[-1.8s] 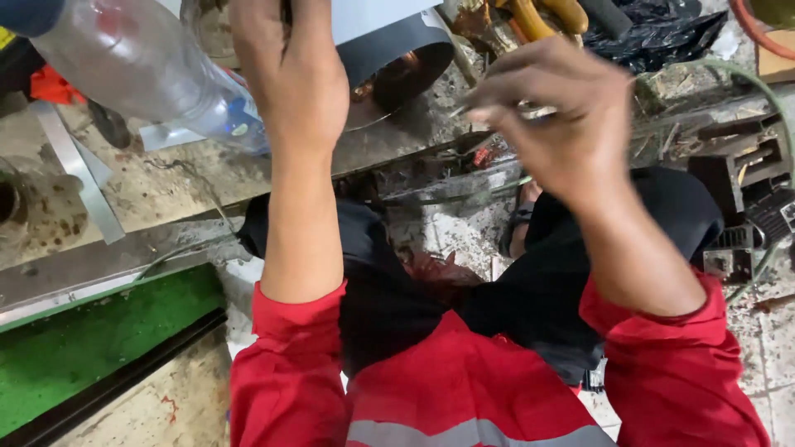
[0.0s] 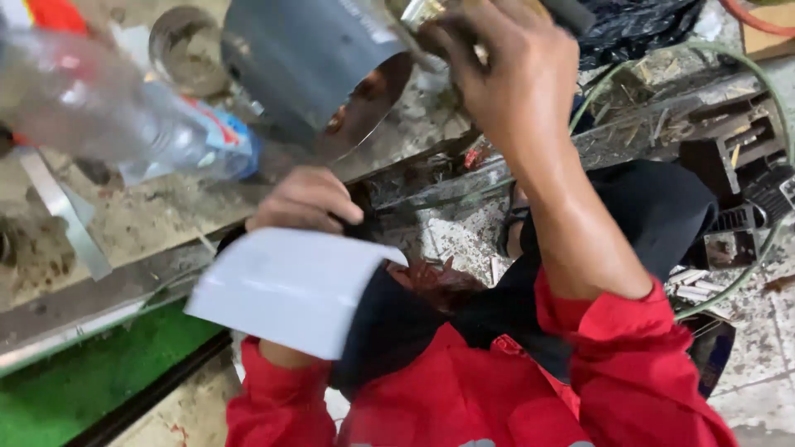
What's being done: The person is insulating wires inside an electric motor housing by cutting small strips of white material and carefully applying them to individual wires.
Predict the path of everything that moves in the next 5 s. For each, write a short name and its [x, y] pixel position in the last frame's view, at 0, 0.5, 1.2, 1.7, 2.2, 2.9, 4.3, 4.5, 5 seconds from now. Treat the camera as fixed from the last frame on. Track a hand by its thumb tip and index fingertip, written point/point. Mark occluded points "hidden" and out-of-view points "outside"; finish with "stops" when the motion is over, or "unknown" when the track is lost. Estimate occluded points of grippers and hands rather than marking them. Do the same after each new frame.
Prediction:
white insulation sheet: [292, 288] [460, 195] [490, 137] [473, 103] [476, 96] [500, 121] [489, 108] [499, 108] [479, 105]
small folded insulation strip: hidden hidden hidden [536, 156] hidden hidden hidden hidden [496, 152]
left hand: [307, 241]/[335, 233] [439, 192]/[426, 190] [448, 153]/[463, 123] [451, 147]/[448, 156] [456, 149]/[460, 146] [470, 171]/[468, 139] [469, 155]/[451, 157] [467, 157]/[448, 161] [460, 158]/[463, 146]

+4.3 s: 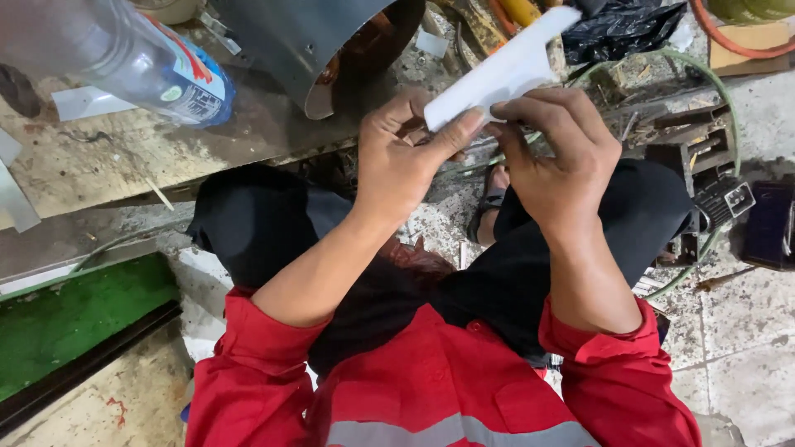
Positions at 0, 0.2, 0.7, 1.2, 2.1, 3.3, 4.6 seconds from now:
white insulation sheet: [503, 75] [513, 76] [496, 68] [503, 76] [542, 117] [550, 134] [437, 118]
small folded insulation strip: hidden hidden [507, 122] [495, 127] [477, 134] [479, 143] hidden
left hand: [476, 124]/[455, 125] [474, 126]/[453, 128] [469, 124]/[471, 113] [471, 139]/[475, 127] [481, 152]/[475, 126] [477, 161]/[471, 133] [418, 156]/[416, 124]
right hand: [495, 107]/[503, 107] [487, 125]/[491, 128] [529, 126]/[535, 109] [503, 124]/[512, 110] [496, 140]/[505, 109] [489, 153]/[497, 130] unknown

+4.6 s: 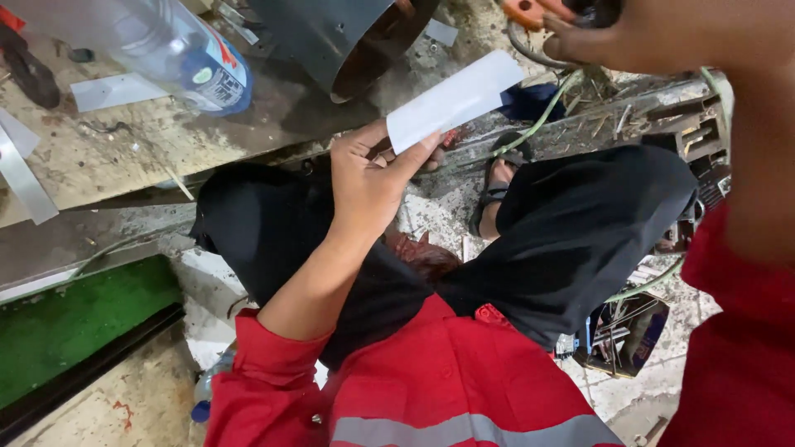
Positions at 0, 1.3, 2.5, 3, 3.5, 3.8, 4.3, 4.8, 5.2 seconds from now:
white insulation sheet: [455, 102] [524, 112] [491, 88] [520, 105] [516, 106] [518, 111] [512, 100] [493, 93] [504, 103]
large scissors with orange-wrapped handles: hidden [630, 142] [501, 201] [489, 198] [488, 197] [487, 198] [485, 195] [482, 190] [491, 190]
small folded insulation strip: hidden [483, 148] [451, 122] hidden hidden hidden hidden [459, 131] [469, 139]
left hand: [437, 139]/[433, 109] [494, 161]/[482, 142] [467, 131]/[458, 118] [467, 146]/[458, 133] [470, 144]/[458, 131] [467, 149]/[457, 135] [469, 142]/[459, 131] [469, 137]/[457, 126] [481, 147]/[466, 136]

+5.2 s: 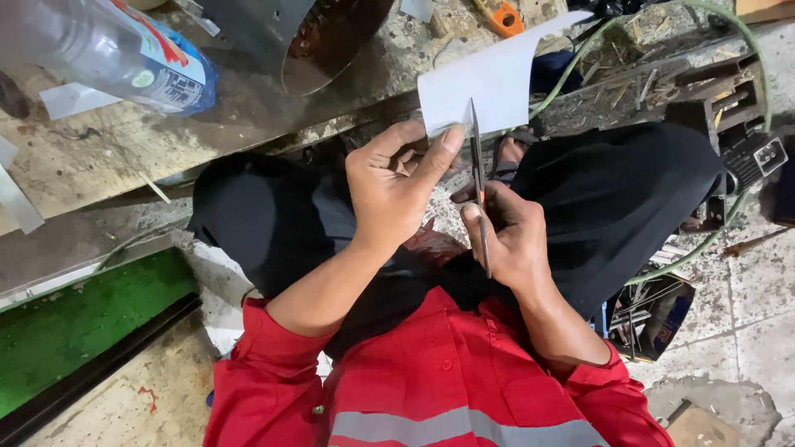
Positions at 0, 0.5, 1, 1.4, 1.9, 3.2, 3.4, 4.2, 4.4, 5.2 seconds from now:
white insulation sheet: [484, 84] [458, 77] [507, 126] [516, 141] [516, 137] [483, 121] [486, 122] [486, 119] [477, 99] [459, 100]
large scissors with orange-wrapped handles: [478, 180] [529, 186] [624, 99] [610, 96] [610, 100] [471, 208] [474, 203] [477, 196] [474, 191] [571, 200]
small folded insulation strip: [446, 127] [460, 137] [474, 147] [473, 152] [473, 146] [445, 131] [447, 133] [450, 134] [446, 131] [428, 124]
left hand: [461, 136]/[445, 124] [450, 134]/[442, 123] [483, 152]/[469, 141] [485, 157]/[472, 148] [483, 153]/[471, 144] [453, 142]/[438, 131] [457, 145]/[441, 138] [462, 144]/[444, 140] [460, 143]/[441, 139] [445, 136]/[438, 129]
right hand: [467, 202]/[459, 203] [496, 225]/[488, 193] [505, 134]/[548, 126] [485, 158]/[531, 106] [498, 147]/[538, 113] [462, 232]/[442, 239] [463, 226]/[447, 236] [466, 220]/[452, 222] [464, 221]/[454, 221] [521, 203]/[513, 197]

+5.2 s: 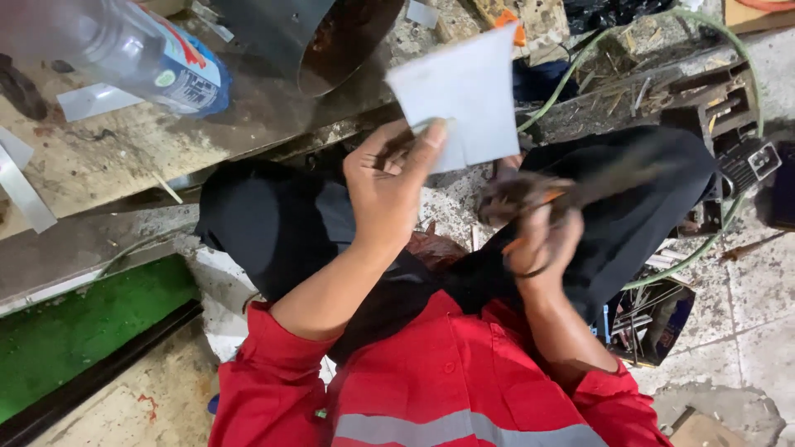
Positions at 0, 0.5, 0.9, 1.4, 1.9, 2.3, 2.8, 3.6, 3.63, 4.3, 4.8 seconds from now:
white insulation sheet: [462, 99] [498, 159] [503, 166] [504, 164] [503, 166] [468, 138] [452, 131] [468, 139] [469, 139] [468, 142] [475, 144]
large scissors with orange-wrapped handles: [571, 196] [611, 118] [618, 112] [620, 112] [620, 116] [613, 144] [474, 243] [472, 225] [475, 225] [477, 214] [480, 211]
small folded insulation strip: [432, 123] [473, 142] [479, 151] [479, 148] [479, 151] [434, 119] [417, 119] [435, 128] [435, 130] [438, 134] [445, 135]
left hand: [449, 134]/[441, 128] [478, 145]/[464, 131] [487, 152]/[469, 138] [487, 152]/[472, 139] [486, 155]/[469, 143] [444, 132]/[427, 117] [427, 127]/[404, 116] [446, 140]/[427, 135] [448, 140]/[428, 136] [450, 142]/[432, 140] [449, 147]/[432, 145]
right hand: [523, 199]/[515, 195] [511, 144]/[551, 143] [501, 146]/[554, 136] [502, 146]/[557, 139] [496, 154]/[553, 144] [571, 176]/[550, 177] [464, 260]/[456, 276] [459, 235]/[454, 264] [459, 234]/[456, 264] [469, 234]/[460, 248] [465, 230]/[465, 250]

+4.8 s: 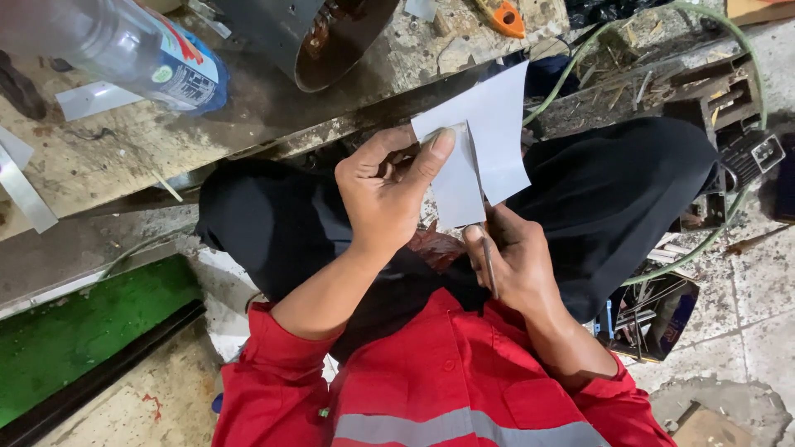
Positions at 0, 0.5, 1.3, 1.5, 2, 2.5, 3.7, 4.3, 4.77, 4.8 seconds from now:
white insulation sheet: [477, 137] [479, 139] [481, 134] [467, 125] [485, 146] [484, 158] [463, 155] [478, 171] stops
large scissors with orange-wrapped handles: [483, 205] [483, 196] [482, 210] [558, 237] [579, 189] [572, 194] [478, 221] [487, 215] [486, 208] [487, 206]
small folded insulation strip: [447, 128] [448, 133] [435, 127] [417, 119] [452, 122] [452, 123] [430, 118] [452, 133] [450, 130] [450, 127]
left hand: [451, 140]/[434, 139] [457, 143]/[438, 149] [451, 137]/[437, 134] [433, 130]/[423, 130] [456, 135]/[439, 125] [452, 133]/[432, 122] [432, 130]/[416, 121] [453, 144]/[435, 132] [456, 141]/[439, 130] [456, 135]/[439, 126]
right hand: [468, 224]/[468, 245] [472, 223]/[482, 243] [468, 226]/[473, 228] [504, 231]/[520, 211] [481, 212]/[515, 173] [481, 215]/[517, 180] [460, 239]/[463, 257] [463, 221]/[466, 244] [461, 202]/[473, 229] [462, 200]/[472, 228]

